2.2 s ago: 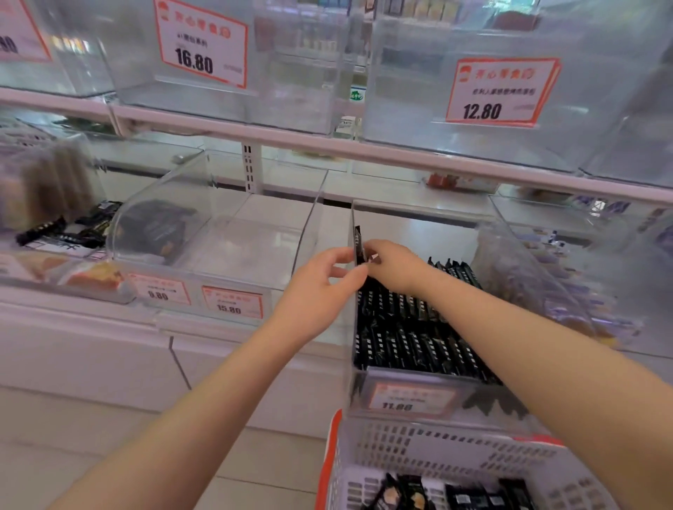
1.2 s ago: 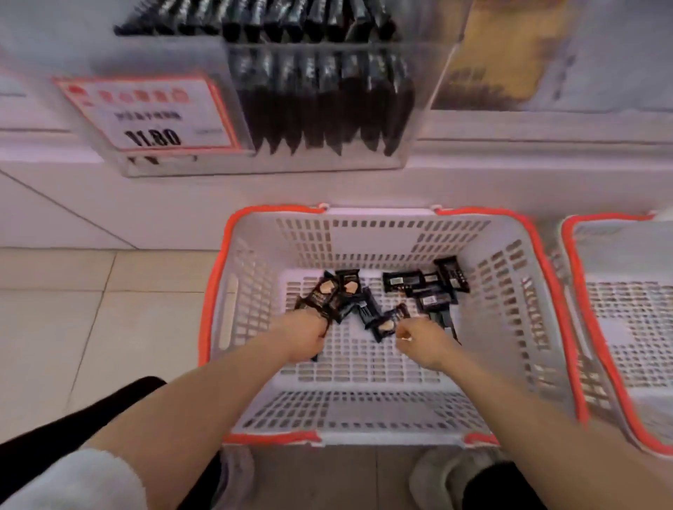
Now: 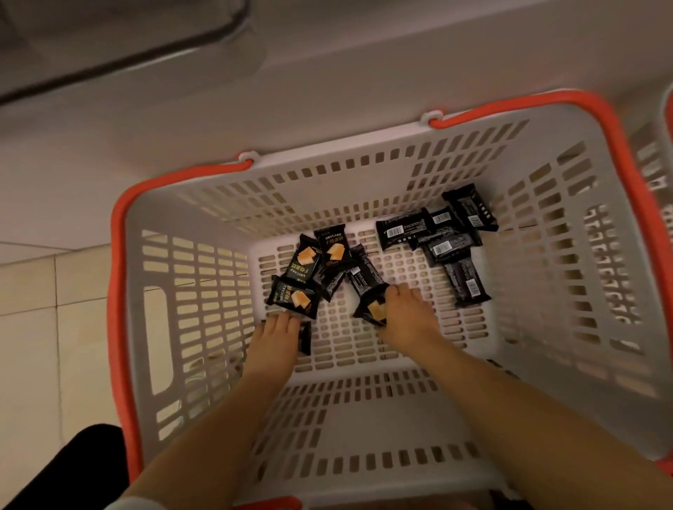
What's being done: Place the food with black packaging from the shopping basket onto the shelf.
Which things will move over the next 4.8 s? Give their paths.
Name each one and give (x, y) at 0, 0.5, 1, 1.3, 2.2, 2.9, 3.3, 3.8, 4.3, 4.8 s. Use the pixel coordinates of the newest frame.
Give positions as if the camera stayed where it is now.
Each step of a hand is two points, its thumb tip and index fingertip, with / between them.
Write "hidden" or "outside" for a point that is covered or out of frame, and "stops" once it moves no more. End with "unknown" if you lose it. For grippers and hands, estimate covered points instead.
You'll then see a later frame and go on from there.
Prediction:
black snack packet: (294, 336) (342, 327) (376, 308) (388, 306) (396, 309) (455, 233) hidden hidden hidden hidden
black snack packet: (375, 307) (412, 343) (418, 322) (417, 316) (418, 305) (516, 239) hidden hidden hidden hidden
black snack packet: (294, 298) (294, 298) (294, 298) (294, 298) (299, 297) (353, 285) (297, 296) hidden hidden hidden
left hand: (295, 337)/(300, 311) (336, 308)/(357, 309) (368, 290)/(391, 289) (416, 330)/(418, 310) (295, 293)/(269, 272) (359, 285)/(364, 272) (312, 249)/(306, 232) unknown
right hand: (379, 323)/(386, 288) (403, 340)/(409, 315) (399, 300)/(405, 297) (401, 302)/(397, 321) (396, 303)/(396, 292) (451, 244)/(446, 217) (392, 268)/(378, 237) unknown

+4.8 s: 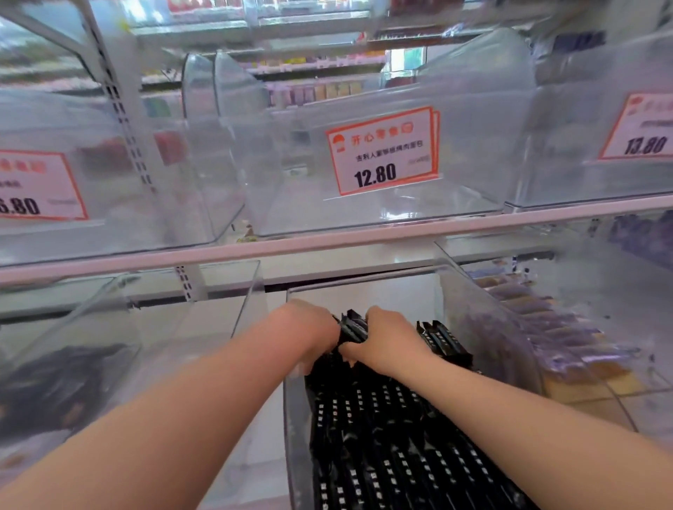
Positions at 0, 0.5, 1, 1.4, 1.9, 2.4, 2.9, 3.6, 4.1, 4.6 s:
black snack packet: (353, 328) (346, 339) (343, 351) (340, 345) hidden hidden hidden hidden hidden hidden
left hand: (306, 362)/(314, 350) (317, 361)/(315, 353) (333, 359)/(319, 334) (328, 358)/(314, 337) (410, 383)/(396, 365) outside outside outside outside outside
right hand: (340, 345)/(364, 330) (330, 379)/(331, 347) (332, 367)/(338, 322) (331, 360)/(338, 318) (424, 403)/(417, 391) outside outside outside outside outside

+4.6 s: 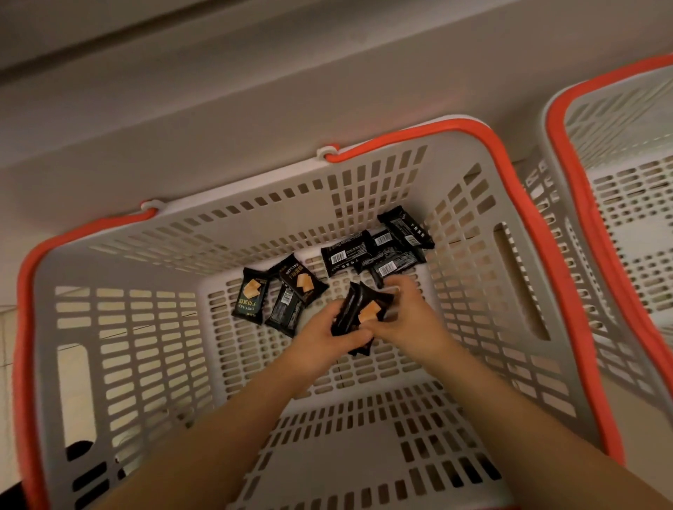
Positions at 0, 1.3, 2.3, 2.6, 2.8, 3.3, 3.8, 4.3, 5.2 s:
black snack packet: (370, 313) (393, 303) (373, 304) hidden hidden hidden hidden hidden hidden
black snack packet: (349, 311) (386, 307) (369, 320) hidden hidden hidden hidden hidden hidden
black snack packet: (299, 279) (315, 273) (274, 314) outside hidden hidden hidden outside outside
left hand: (370, 329)/(368, 307) (322, 273)/(316, 297) (264, 336)/(280, 346) unknown
right hand: (359, 322)/(374, 281) (381, 299)/(390, 290) (355, 295)/(356, 291) unknown

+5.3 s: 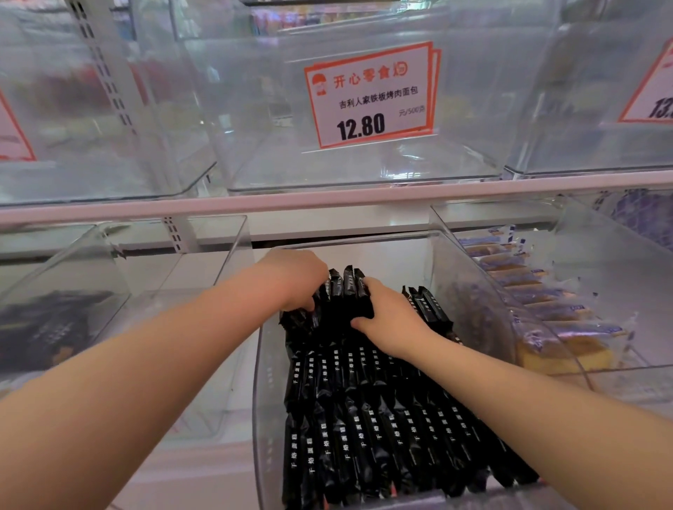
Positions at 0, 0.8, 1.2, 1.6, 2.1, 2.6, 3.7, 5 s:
left hand: (314, 301)/(309, 285) (304, 307)/(311, 286) (415, 384)/(400, 359) outside outside outside outside outside
right hand: (349, 315)/(357, 285) (336, 326)/(332, 272) (466, 409)/(453, 409) outside outside outside outside outside

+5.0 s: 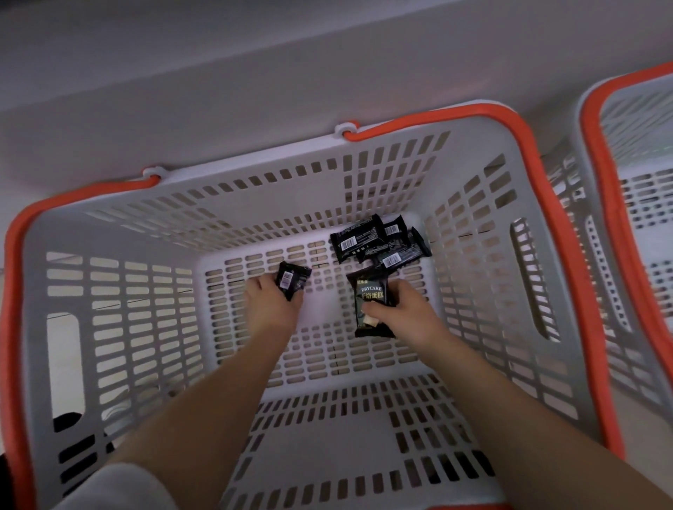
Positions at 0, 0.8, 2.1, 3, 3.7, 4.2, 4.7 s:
black snack packet: (371, 303) (391, 282) hidden hidden hidden hidden hidden
black snack packet: (367, 289) (343, 235) hidden hidden hidden hidden hidden
black snack packet: (290, 281) (200, 258) hidden hidden hidden hidden hidden
left hand: (299, 289)/(271, 278) (159, 216)/(226, 229) unknown
right hand: (359, 300)/(371, 287) (344, 309)/(361, 235) unknown

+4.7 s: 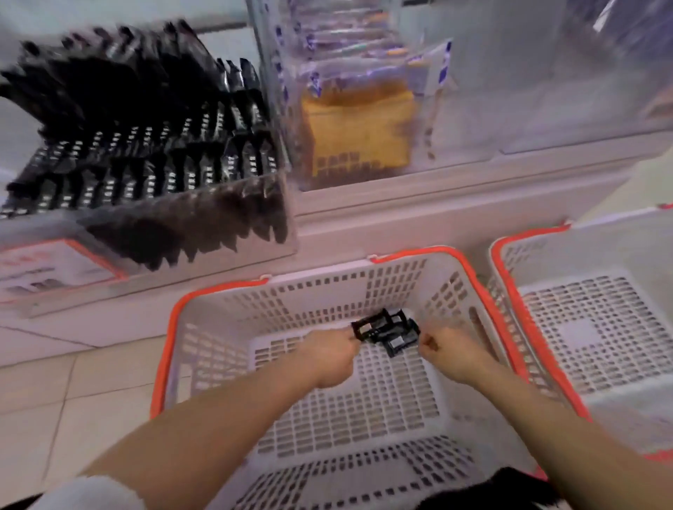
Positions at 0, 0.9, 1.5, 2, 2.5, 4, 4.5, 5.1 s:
black snack packet: (371, 325) (366, 336) (364, 337) (358, 361) (321, 371) (219, 312) (206, 317) hidden
black snack packet: (400, 340) (398, 349) (389, 339) (361, 365) (323, 374) (229, 316) (221, 324) hidden
black snack packet: (393, 323) (393, 323) (400, 342) (404, 356) (387, 368) (248, 370) (181, 384) outside
left hand: (351, 351)/(350, 347) (365, 344)/(358, 331) (355, 340)/(369, 339) (368, 362)/(357, 355) (329, 364)/(322, 366) (148, 367)/(210, 304) (204, 331)/(180, 295) (115, 25)/(136, 2)
right hand: (418, 342)/(428, 353) (395, 353)/(404, 360) (387, 341)/(382, 336) (387, 371)/(382, 362) (380, 376)/(380, 363) (287, 321)/(263, 307) (239, 319)/(203, 292) outside

